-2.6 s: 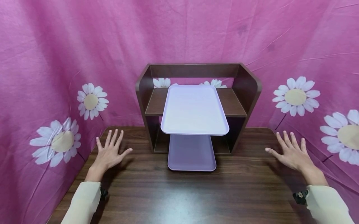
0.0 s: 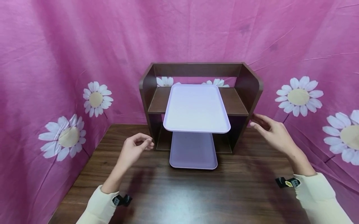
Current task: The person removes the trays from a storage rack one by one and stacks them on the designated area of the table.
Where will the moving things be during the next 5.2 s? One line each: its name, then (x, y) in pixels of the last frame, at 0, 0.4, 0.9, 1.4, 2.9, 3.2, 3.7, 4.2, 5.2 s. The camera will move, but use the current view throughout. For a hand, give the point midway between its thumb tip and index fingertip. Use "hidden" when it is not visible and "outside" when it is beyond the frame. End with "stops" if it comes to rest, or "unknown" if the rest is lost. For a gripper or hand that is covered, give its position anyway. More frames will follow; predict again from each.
left hand: (153, 141) (164, 140) (178, 137) (190, 134) (188, 125) (189, 124) (188, 125) (182, 126) (168, 125)
right hand: (258, 119) (256, 115) (254, 112) (250, 113) stops

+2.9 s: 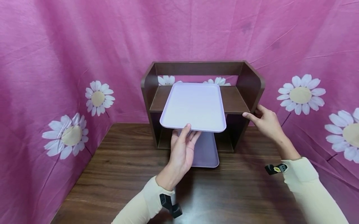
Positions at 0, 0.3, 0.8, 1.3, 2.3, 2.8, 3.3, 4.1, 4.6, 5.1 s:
lavender plastic tray: (194, 106) (194, 107) (193, 106) (192, 107) (195, 109) (193, 110) (198, 116) (199, 130) (199, 141) (199, 155)
left hand: (190, 124) (191, 123) (189, 123) (184, 124) (170, 124) (161, 122) (158, 124) (155, 132) (153, 140) (155, 149)

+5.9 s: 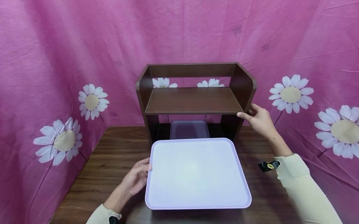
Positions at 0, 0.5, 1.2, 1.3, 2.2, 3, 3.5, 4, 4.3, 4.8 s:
lavender plastic tray: (196, 172) (196, 181) (192, 193) (192, 194) (191, 200) stops
left hand: (155, 167) (158, 175) (157, 184) (157, 185) (157, 194) (160, 196) (156, 192) (156, 184) (159, 174) (165, 157)

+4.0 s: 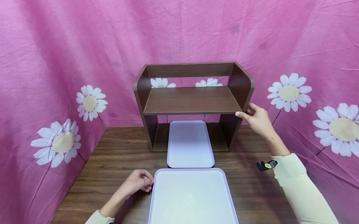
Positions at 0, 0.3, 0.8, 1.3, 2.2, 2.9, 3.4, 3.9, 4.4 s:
lavender plastic tray: (190, 143) (190, 143) (190, 143) (190, 143) (188, 140) (186, 138) (184, 137) (181, 137) (184, 139)
left hand: (155, 184) (158, 174) (164, 157) (170, 157) (173, 153) (178, 151) (177, 150) (175, 148) (173, 151)

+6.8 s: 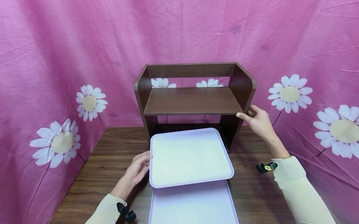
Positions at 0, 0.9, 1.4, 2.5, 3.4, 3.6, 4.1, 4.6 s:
lavender plastic tray: (190, 157) (188, 170) (189, 177) (190, 193) (191, 197) stops
left hand: (155, 156) (152, 166) (152, 173) (155, 186) (157, 188) (158, 187) stops

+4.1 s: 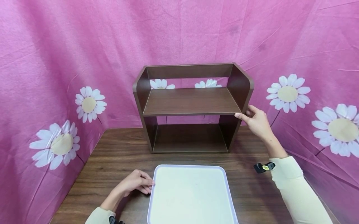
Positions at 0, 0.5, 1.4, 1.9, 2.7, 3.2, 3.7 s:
left hand: (157, 187) (157, 186) (155, 176) (146, 161) (132, 135) (134, 141) (133, 142)
right hand: (243, 110) (243, 111) (243, 110) (248, 114) (258, 130) (260, 137) unknown

